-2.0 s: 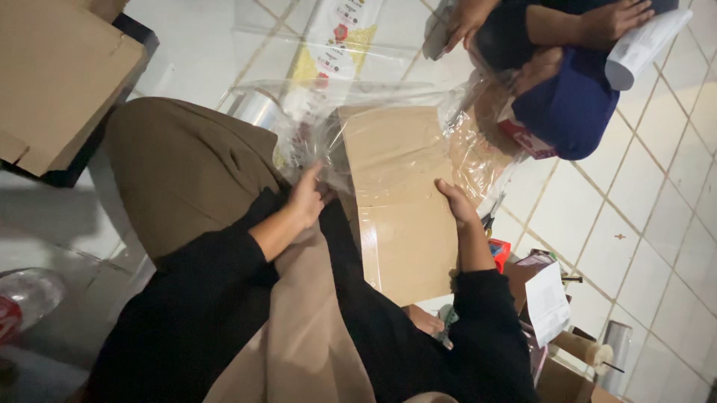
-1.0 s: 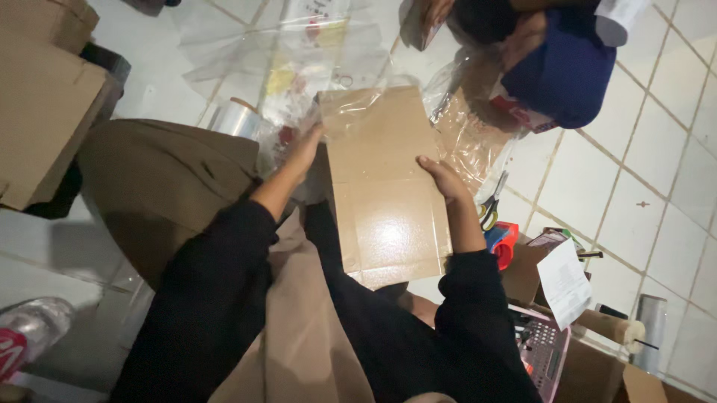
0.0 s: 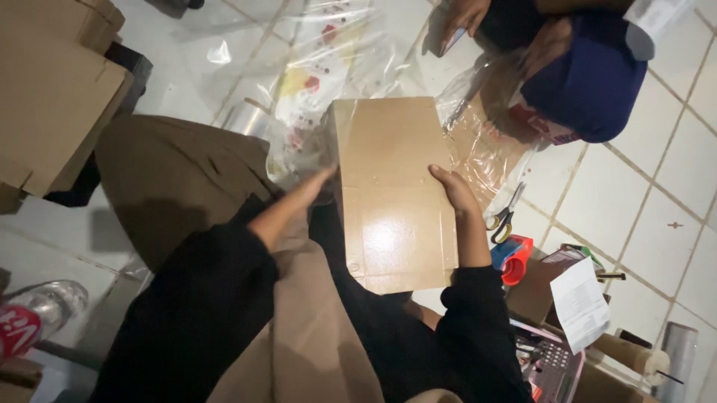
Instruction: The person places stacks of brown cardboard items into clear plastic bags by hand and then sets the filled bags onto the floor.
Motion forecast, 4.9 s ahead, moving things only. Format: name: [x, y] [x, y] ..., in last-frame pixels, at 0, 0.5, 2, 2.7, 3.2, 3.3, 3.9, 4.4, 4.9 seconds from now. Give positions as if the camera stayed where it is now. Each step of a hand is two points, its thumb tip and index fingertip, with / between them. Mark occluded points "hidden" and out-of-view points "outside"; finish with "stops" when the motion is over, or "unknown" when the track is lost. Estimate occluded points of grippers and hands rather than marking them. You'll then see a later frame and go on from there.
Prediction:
stack of flat brown cardboard blanks: [392, 193] [391, 191] [394, 181] [384, 140] [393, 136] [393, 131] [391, 140] [383, 138] [382, 138]
clear plastic bag: [325, 95] [318, 92] [321, 91] [331, 95] [344, 85] [346, 80] [366, 86] [371, 95] [367, 106]
left hand: [336, 161]/[342, 164] [394, 129]/[395, 88] [342, 217]/[302, 174] [326, 173]/[321, 156] [331, 128]/[335, 119] [335, 128]/[337, 121] [323, 140]/[323, 139] [292, 136]/[293, 126] [283, 152]/[280, 153]
right hand: [433, 167]/[422, 170] [428, 162]/[422, 167] [425, 148]/[418, 149] [439, 121]/[423, 123] [435, 125]/[424, 127] [433, 127]/[424, 130] [432, 139]/[416, 141] [439, 138]/[425, 125] [438, 133]/[422, 124]

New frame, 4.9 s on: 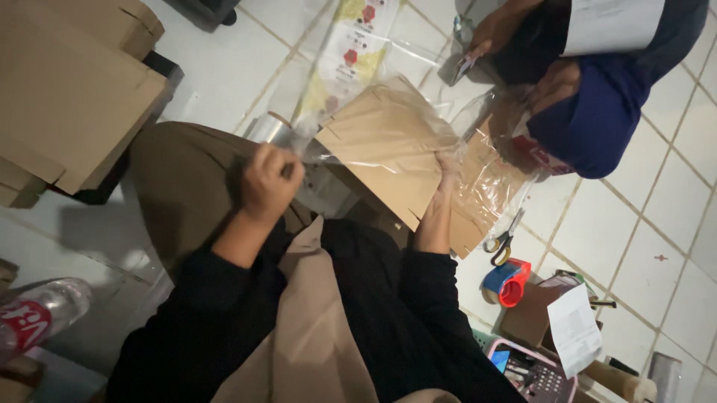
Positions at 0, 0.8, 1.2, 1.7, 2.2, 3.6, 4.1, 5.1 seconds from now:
stack of flat brown cardboard blanks: [387, 151] [394, 150] [396, 154] [401, 148] [386, 141] [385, 147] [394, 147] [402, 159]
clear plastic bag: [375, 118] [371, 139] [372, 146] [390, 153] [384, 154] [381, 176] [388, 179] [391, 194]
left hand: [295, 157]/[292, 157] [324, 196]/[319, 199] [330, 232]/[327, 206] [343, 165]/[323, 155] [329, 172]/[323, 173] [301, 144]/[285, 133] [332, 170]/[325, 166] [360, 189]/[358, 184]
right hand: [439, 149]/[425, 140] [445, 154]/[429, 137] [448, 154]/[443, 156] [445, 152]/[431, 146] [425, 160]/[426, 162] [444, 192]/[443, 169] [442, 172]/[439, 171] [456, 180]/[448, 176]

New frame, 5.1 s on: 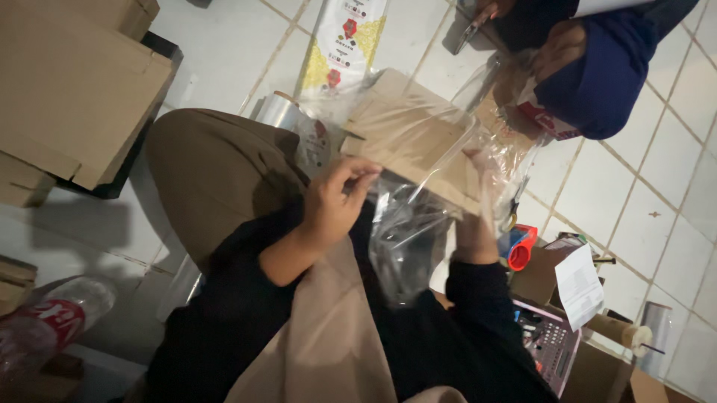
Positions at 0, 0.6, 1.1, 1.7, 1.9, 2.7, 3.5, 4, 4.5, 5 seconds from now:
stack of flat brown cardboard blanks: [412, 137] [421, 127] [459, 111] [439, 90] [402, 96] [387, 107] [375, 95] [381, 96] [375, 96] [375, 120]
clear plastic bag: [409, 179] [424, 163] [466, 134] [475, 131] [441, 121] [435, 138] [435, 132] [432, 127] [454, 124] [467, 138]
left hand: [376, 174]/[373, 169] [380, 142]/[380, 104] [392, 104]/[423, 69] [420, 94]/[462, 44] [391, 81]/[431, 32] [374, 124]/[371, 47] [397, 67]/[377, 46] [402, 61]/[387, 31] [427, 25]/[456, 20] [449, 70]/[483, 56]
right hand: [471, 158]/[462, 153] [512, 93]/[479, 108] [496, 156]/[519, 107] [467, 109]/[481, 85] [439, 107]/[470, 77] [459, 104]/[462, 91] [433, 123]/[451, 100] [440, 121]/[456, 102] [453, 115]/[455, 82] [431, 115]/[454, 88]

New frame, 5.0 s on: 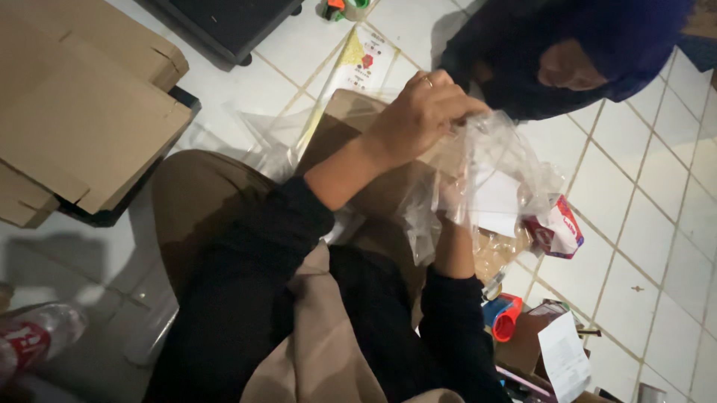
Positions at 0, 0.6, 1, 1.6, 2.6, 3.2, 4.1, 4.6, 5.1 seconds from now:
stack of flat brown cardboard blanks: [381, 162] [384, 135] [378, 133] [386, 121] [514, 102] [435, 115] [407, 181] [422, 162] [404, 164]
clear plastic bag: [470, 168] [451, 139] [422, 134] [406, 122] [471, 107] [356, 95] [357, 120] [422, 137] [428, 122]
left hand: [456, 114]/[485, 104] [318, 120]/[285, 70] [331, 100]/[328, 76] [272, 122]/[267, 117] [338, 141]/[370, 144] [283, 49]/[282, 42] [461, 101]/[462, 102] [549, 172]/[560, 169] [607, 200]/[610, 193]
right hand: [432, 161]/[451, 140] [454, 146]/[450, 158] [428, 157]/[429, 142] [425, 154]/[438, 139] [635, 120]/[628, 88] [490, 171]/[501, 151] [423, 210]/[458, 198] [448, 225]/[454, 212] [449, 217]/[460, 203]

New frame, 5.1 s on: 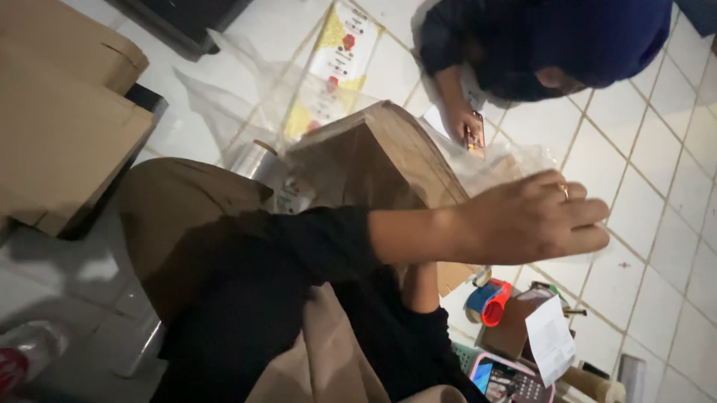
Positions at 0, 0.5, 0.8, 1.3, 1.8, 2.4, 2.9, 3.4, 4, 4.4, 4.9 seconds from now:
stack of flat brown cardboard blanks: [381, 168] [370, 147] [389, 160] [405, 142] [394, 147] [383, 154] [441, 183] [412, 237] [380, 196] [374, 179] [388, 171]
clear plastic bag: [392, 151] [435, 169] [429, 172] [407, 130] [414, 142] [387, 160] [464, 188] [406, 264] [382, 234] [381, 217] [395, 221]
left hand: [583, 245]/[587, 237] [463, 189]/[481, 167] [336, 93]/[333, 88] [282, 44]/[285, 56] [306, 87]/[304, 50] [332, 178]/[337, 92] [399, 199]/[397, 134] [388, 296]/[397, 293] [380, 280]/[389, 272] [384, 280]/[405, 280] [395, 273]/[423, 267]
right hand: [428, 222]/[440, 207] [425, 208]/[439, 195] [430, 204]/[428, 204] [467, 199]/[469, 184] [443, 198]/[455, 176] [411, 195]/[445, 170] [457, 232]/[498, 196] [446, 327]/[459, 300] [448, 248]/[445, 232] [457, 206]/[456, 201] [486, 300]/[464, 280]

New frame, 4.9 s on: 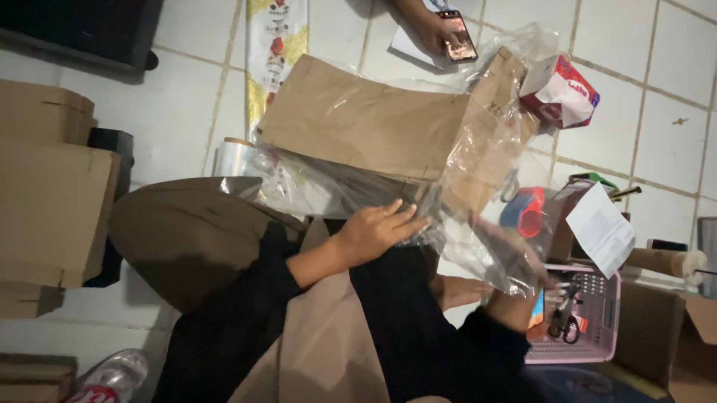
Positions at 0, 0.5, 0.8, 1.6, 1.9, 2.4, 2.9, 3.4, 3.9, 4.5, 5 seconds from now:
stack of flat brown cardboard blanks: [361, 125] [358, 123] [361, 113] [335, 91] [285, 75] [257, 104] [270, 116] [278, 87] [214, 105] [265, 116] [272, 74]
clear plastic bag: [392, 174] [388, 167] [427, 117] [399, 45] [405, 30] [341, 66] [309, 107] [305, 80] [292, 34] [302, 86] [351, 55]
left hand: [402, 228]/[430, 214] [316, 193]/[324, 162] [245, 125]/[260, 109] outside outside outside outside outside [126, 34]/[154, 30] [123, 24]/[144, 21] outside
right hand: [516, 224]/[488, 209] [529, 204]/[503, 202] [630, 92]/[604, 86] outside outside [585, 33]/[564, 34] [403, 160]/[477, 122] [251, 131]/[233, 71] [292, 84]/outside [460, 113]/[471, 74] [575, 49]/[586, 43]

